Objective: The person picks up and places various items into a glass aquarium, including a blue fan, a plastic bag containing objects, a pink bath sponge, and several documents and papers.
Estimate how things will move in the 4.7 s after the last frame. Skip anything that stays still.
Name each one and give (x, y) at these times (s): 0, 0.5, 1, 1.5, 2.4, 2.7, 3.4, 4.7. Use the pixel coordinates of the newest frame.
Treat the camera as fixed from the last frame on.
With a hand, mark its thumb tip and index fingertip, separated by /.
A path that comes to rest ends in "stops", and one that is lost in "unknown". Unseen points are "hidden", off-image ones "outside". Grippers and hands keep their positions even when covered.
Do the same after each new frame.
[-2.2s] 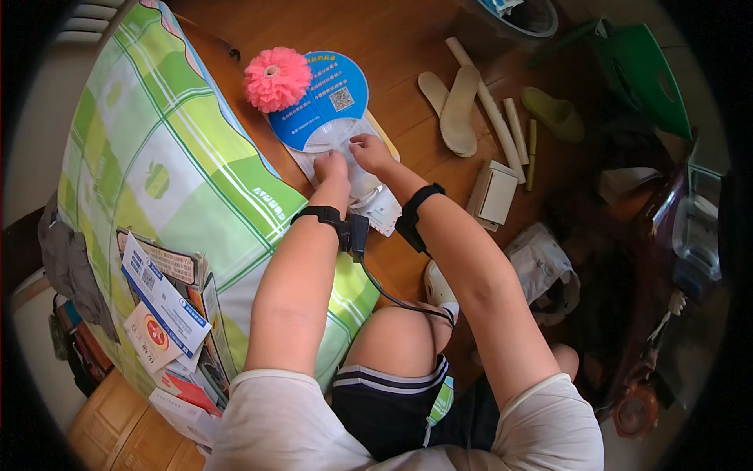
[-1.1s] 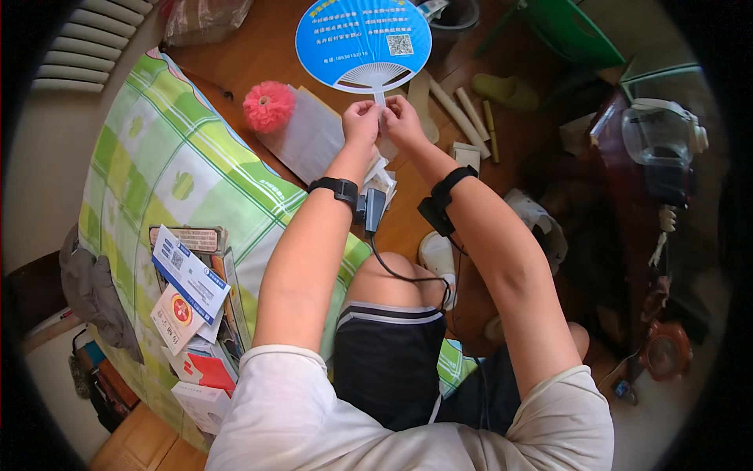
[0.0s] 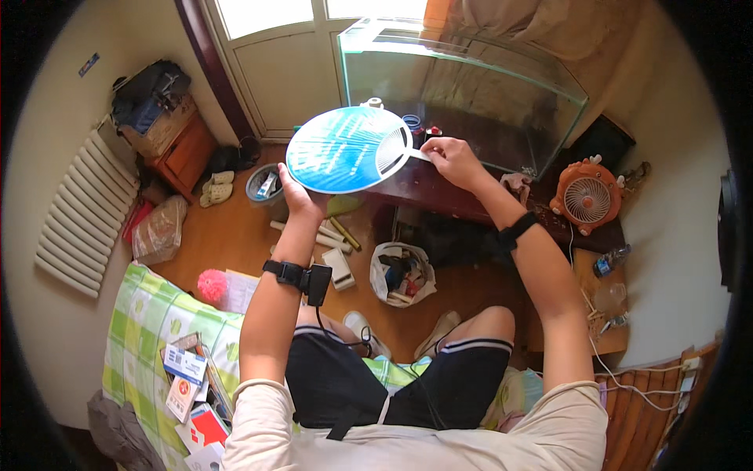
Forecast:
blue round hand fan: (349, 150) (373, 71) (392, 24) (419, 45) (415, 92) (414, 108) (406, 125) (394, 123)
left hand: (282, 160)/(310, 143) (323, 79)/(326, 75) (334, 32)/(341, 28) (370, 51)/(376, 46) (389, 84)/(388, 81) (391, 95)/(391, 99) (383, 104)/(384, 108) (426, 69)/(423, 76)
right hand: (431, 150)/(427, 148) (456, 74)/(450, 71) (471, 26)/(471, 26) (483, 48)/(482, 49) (454, 106)/(456, 110) (448, 118)/(450, 122) (437, 143)/(439, 143) (446, 75)/(444, 80)

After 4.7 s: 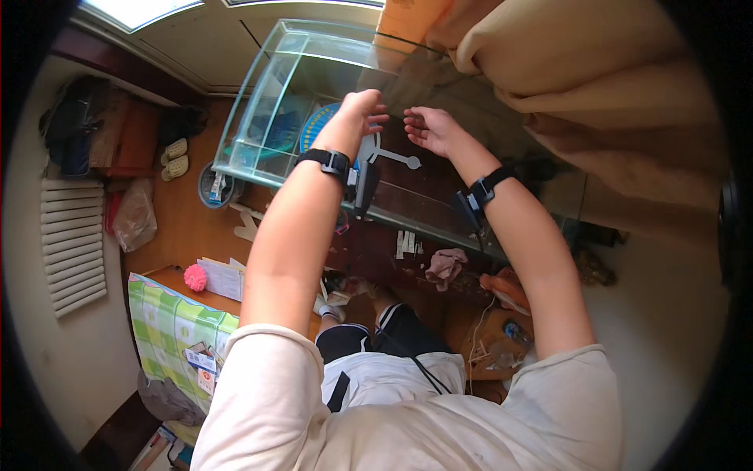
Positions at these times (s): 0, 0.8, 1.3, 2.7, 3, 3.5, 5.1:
white plastic bag of items: (341, 286) (341, 286) (341, 286) (338, 273) (322, 291) (249, 322) (413, 120)
left hand: (380, 98)/(377, 97) (213, 240)/(218, 233) (287, 288)/(290, 284) (335, 291)/(337, 292) (315, 300)/(321, 303) (241, 322)/(251, 324) (349, 29)/(356, 48)
right hand: (410, 109)/(406, 114) (224, 239)/(222, 236) (302, 272)/(306, 270) (355, 257)/(359, 255) (337, 269)/(340, 268) (265, 283)/(267, 279) (467, 76)/(460, 89)

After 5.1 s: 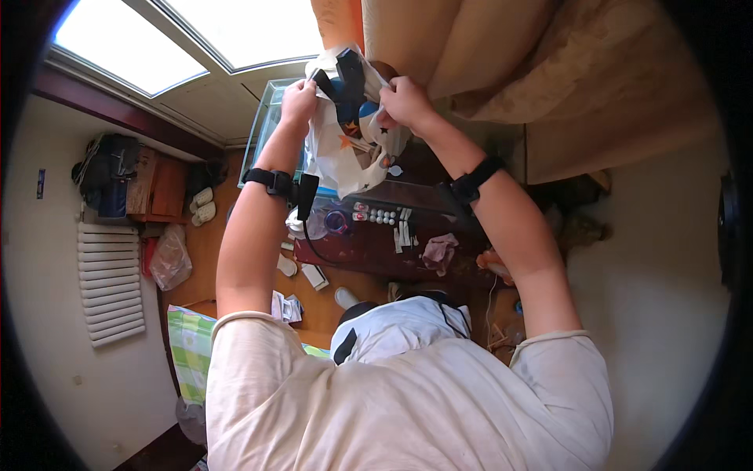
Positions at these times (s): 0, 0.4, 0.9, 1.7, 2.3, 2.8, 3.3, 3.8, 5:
white plastic bag of items: (352, 124) (363, 130) (360, 133) (358, 135) (353, 139) (358, 139) (359, 159) (367, 154) (395, 159)
left hand: (312, 81)/(319, 92) (340, 80)/(344, 89) (333, 97)/(340, 102) (327, 104)/(336, 107) (332, 109)/(338, 114) (329, 106)/(337, 110) (332, 137)/(335, 141) (349, 135)/(350, 136) (371, 139)/(371, 147)
right hand: (383, 89)/(383, 99) (396, 107)/(394, 116) (390, 112)/(392, 119) (386, 118)/(389, 121) (383, 134)/(387, 137) (384, 133)/(387, 136) (391, 156)/(386, 159) (399, 139)/(396, 145) (421, 122)/(419, 129)

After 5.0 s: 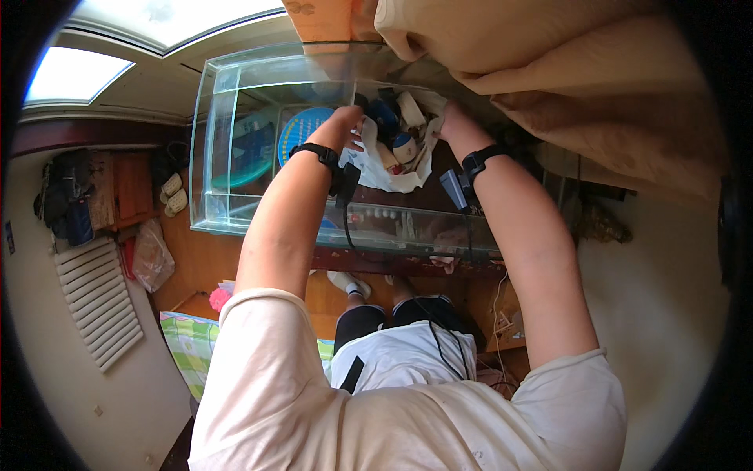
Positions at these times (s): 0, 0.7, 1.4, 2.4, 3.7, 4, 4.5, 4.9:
pink ruffled sponge ball: (220, 299) (220, 299) (220, 299) (220, 299) (224, 291) (214, 291) (191, 297) (186, 300)
left hand: (363, 111)/(362, 118) (360, 105)/(363, 107) (186, 204)/(201, 189) (224, 331)/(226, 325) (229, 293)/(230, 295) (220, 292)/(219, 294) (198, 298)/(196, 299) (196, 302)/(198, 301)
right hand: (432, 90)/(429, 97) (438, 98)/(437, 103) (213, 192)/(214, 197) (216, 312)/(218, 314) (225, 294)/(223, 281) (217, 294)/(211, 282) (193, 299)/(186, 285) (190, 303)/(184, 288)

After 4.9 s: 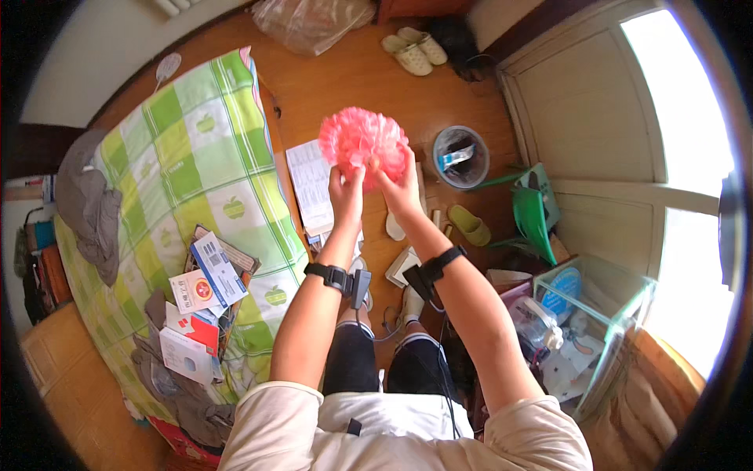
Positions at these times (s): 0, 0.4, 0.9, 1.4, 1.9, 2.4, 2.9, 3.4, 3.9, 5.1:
pink ruffled sponge ball: (364, 145) (475, 229) (582, 373) (615, 445) (619, 446) (606, 435) (603, 440) (584, 409) (577, 398) (566, 383)
left hand: (360, 167)/(352, 162) (465, 243)/(448, 212) (569, 377)/(565, 340) (612, 444)/(615, 432) (620, 446)/(621, 438) (607, 433)/(606, 426) (603, 439)/(603, 432) (587, 408)/(585, 403) (581, 398)/(579, 397) (572, 380)/(570, 378)
right hand: (374, 166)/(395, 145) (474, 251)/(502, 225) (567, 393)/(596, 375) (600, 456)/(619, 447) (612, 453)/(615, 450) (604, 442)/(604, 441) (600, 448)/(601, 447) (585, 415)/(580, 415) (578, 395)/(578, 400) (574, 382)/(570, 376)

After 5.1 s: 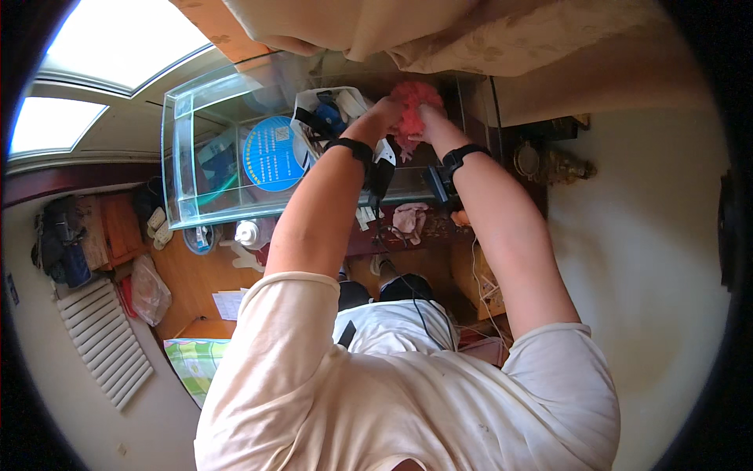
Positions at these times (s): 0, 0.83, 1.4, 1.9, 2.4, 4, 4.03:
stack of printed documents: (231, 304) (231, 304) (231, 304) (231, 304) (231, 304) (246, 306) (246, 306)
left hand: (403, 106)/(408, 103) (302, 165)/(302, 148) (207, 333)/(203, 327) (213, 364)/(212, 361) (228, 351)/(229, 348) (265, 308)/(269, 315) (265, 307)/(269, 315)
right hand: (410, 100)/(408, 101) (322, 156)/(316, 142) (200, 327)/(198, 322) (208, 358)/(211, 357) (222, 342)/(225, 338) (247, 291)/(245, 280) (247, 291)/(247, 280)

